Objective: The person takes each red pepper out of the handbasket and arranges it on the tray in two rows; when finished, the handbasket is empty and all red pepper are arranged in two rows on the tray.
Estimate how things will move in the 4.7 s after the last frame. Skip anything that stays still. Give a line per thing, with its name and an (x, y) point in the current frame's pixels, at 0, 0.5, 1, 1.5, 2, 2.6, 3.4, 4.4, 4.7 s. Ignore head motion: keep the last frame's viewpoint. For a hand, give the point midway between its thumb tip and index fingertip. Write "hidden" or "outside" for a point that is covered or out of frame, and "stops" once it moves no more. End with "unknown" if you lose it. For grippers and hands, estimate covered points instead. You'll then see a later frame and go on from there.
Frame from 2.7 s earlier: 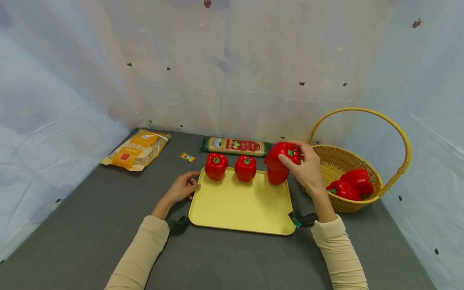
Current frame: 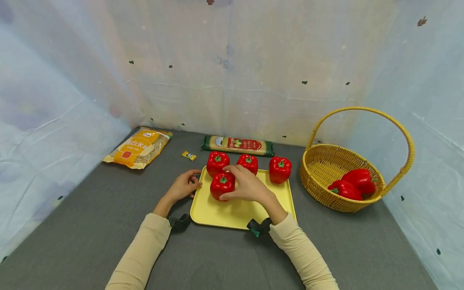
red bell pepper: (223, 186) (222, 186) (212, 185) stops
right hand: (219, 184) (223, 185) (214, 184) (213, 182) (211, 183) (219, 177) (294, 150) (357, 143) (358, 146)

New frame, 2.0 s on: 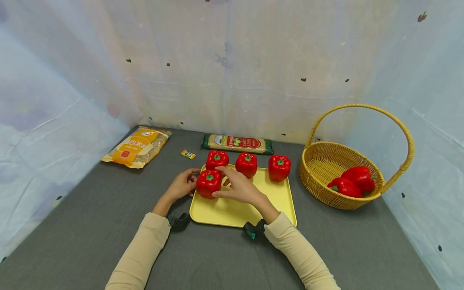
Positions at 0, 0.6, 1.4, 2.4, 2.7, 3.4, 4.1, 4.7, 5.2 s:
red bell pepper: (358, 178) (358, 178) (358, 178) (358, 178) (358, 178) (358, 178) (356, 180) (353, 179) (345, 175)
right hand: (211, 182) (218, 176) (294, 148) (356, 140) (358, 144) (358, 156) (347, 165) (347, 170) (342, 173)

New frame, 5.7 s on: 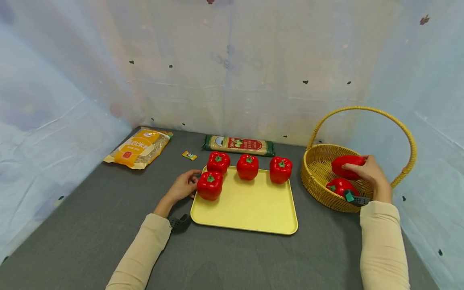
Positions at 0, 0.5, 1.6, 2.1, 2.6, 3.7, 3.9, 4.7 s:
red bell pepper: (349, 167) (347, 152) (276, 165) (259, 181) (253, 187) (250, 186) stops
right hand: (351, 162) (348, 146) (270, 163) (252, 178) (247, 186) stops

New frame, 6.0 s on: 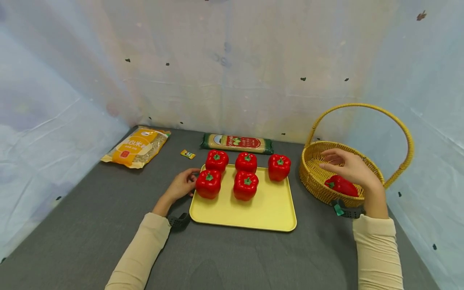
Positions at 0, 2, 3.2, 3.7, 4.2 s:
red bell pepper: (341, 186) (339, 182) (320, 159) (299, 168) (290, 179)
right hand: (319, 161) (340, 174) (323, 157) (301, 167) (291, 178)

